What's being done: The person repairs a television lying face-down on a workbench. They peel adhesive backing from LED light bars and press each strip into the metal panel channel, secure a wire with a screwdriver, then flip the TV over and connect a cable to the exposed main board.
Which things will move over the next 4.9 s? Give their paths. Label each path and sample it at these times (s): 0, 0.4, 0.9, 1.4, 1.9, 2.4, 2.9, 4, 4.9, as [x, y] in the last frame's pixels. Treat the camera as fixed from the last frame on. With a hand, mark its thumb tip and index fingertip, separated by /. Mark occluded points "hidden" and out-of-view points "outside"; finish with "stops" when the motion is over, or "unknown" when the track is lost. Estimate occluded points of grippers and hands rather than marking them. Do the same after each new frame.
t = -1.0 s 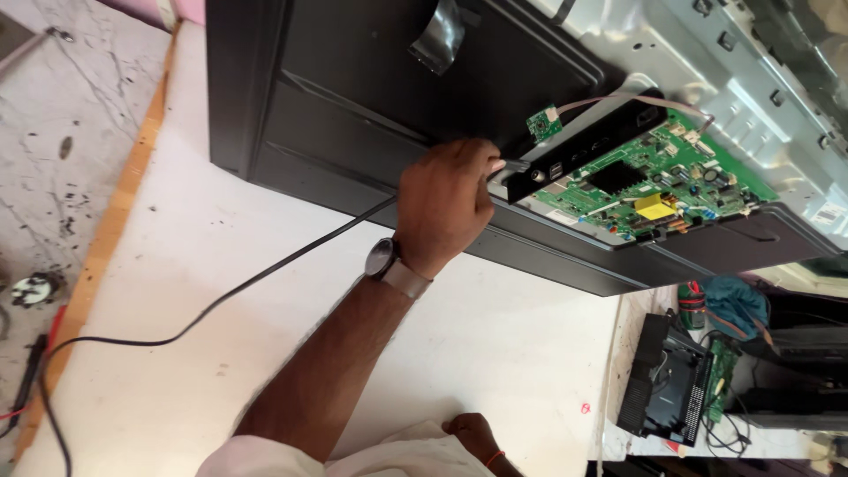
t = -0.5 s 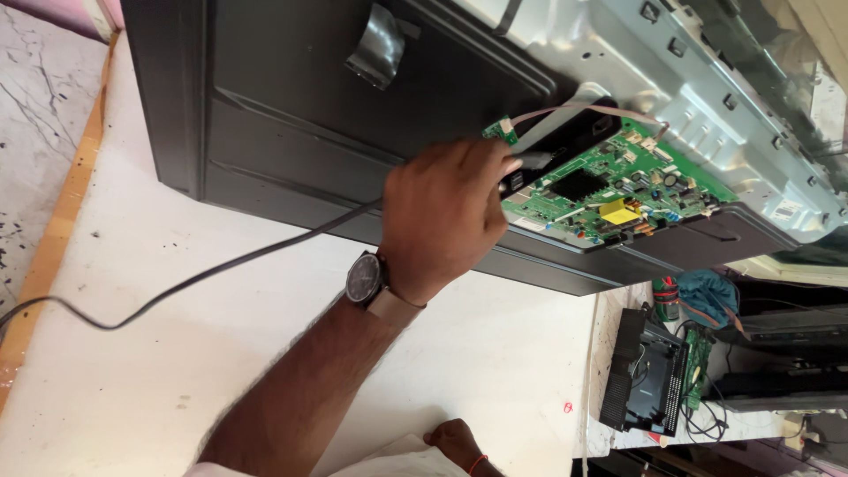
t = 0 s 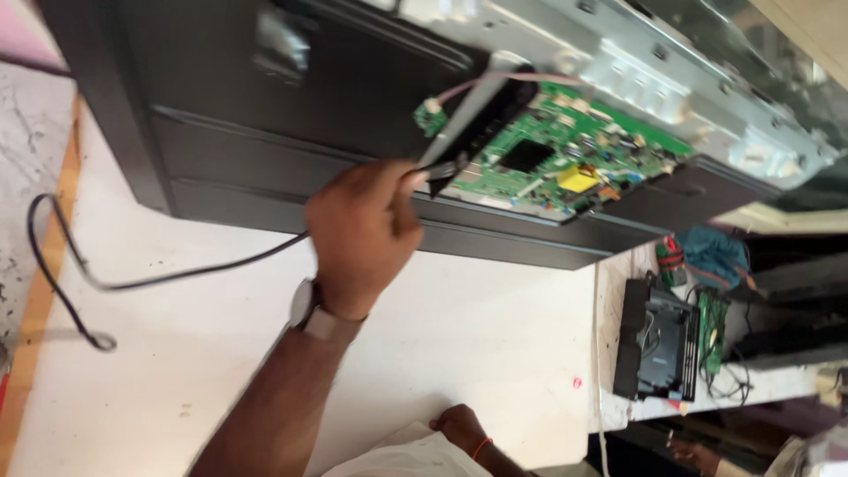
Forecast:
black power cable: [172, 277] [287, 307] [373, 376] [463, 333] [471, 299] [474, 287] [470, 294] [408, 385] [408, 385]
left hand: [408, 178]/[412, 171] [452, 318]/[456, 313] [515, 341]/[527, 293] [367, 156]/outside [363, 121]/outside [332, 120]/outside [348, 114]/outside [440, 392]/[463, 347] [232, 398]/[318, 391]
right hand: [416, 415]/[426, 423] [450, 361]/[440, 342] [562, 315]/[548, 307] [576, 232]/[577, 228] [574, 224]/[576, 225] [574, 224]/[577, 224] [574, 218]/[575, 221] [494, 390]/[515, 361] [468, 454]/[490, 412]

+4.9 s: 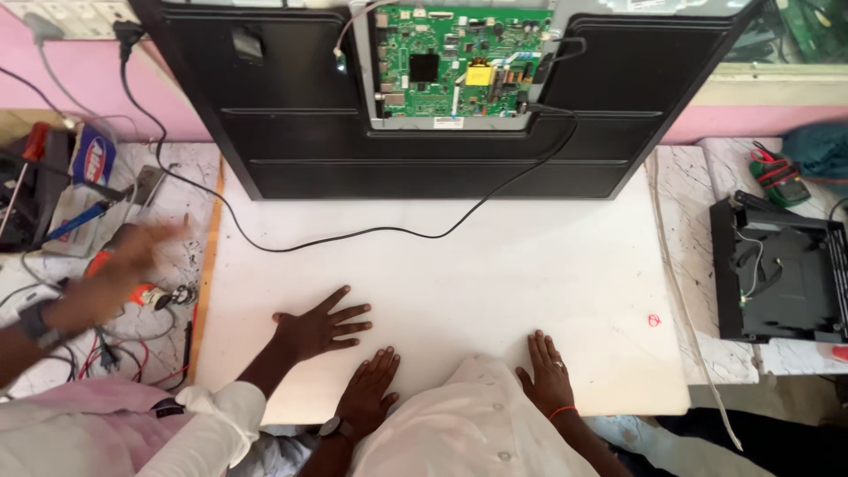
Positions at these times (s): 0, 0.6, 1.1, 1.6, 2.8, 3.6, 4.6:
left hand: [287, 267]/[359, 288] [235, 370]/[290, 355] [399, 392]/[402, 348] [397, 391]/[406, 337] [388, 400]/[360, 324] [369, 375]/[371, 333] [366, 369]/[370, 333]
right hand: [511, 360]/[528, 321] [506, 360]/[524, 317] [499, 359]/[516, 328] [527, 212]/[457, 195] [494, 361]/[499, 319] [493, 360]/[493, 317] [490, 371]/[500, 320]

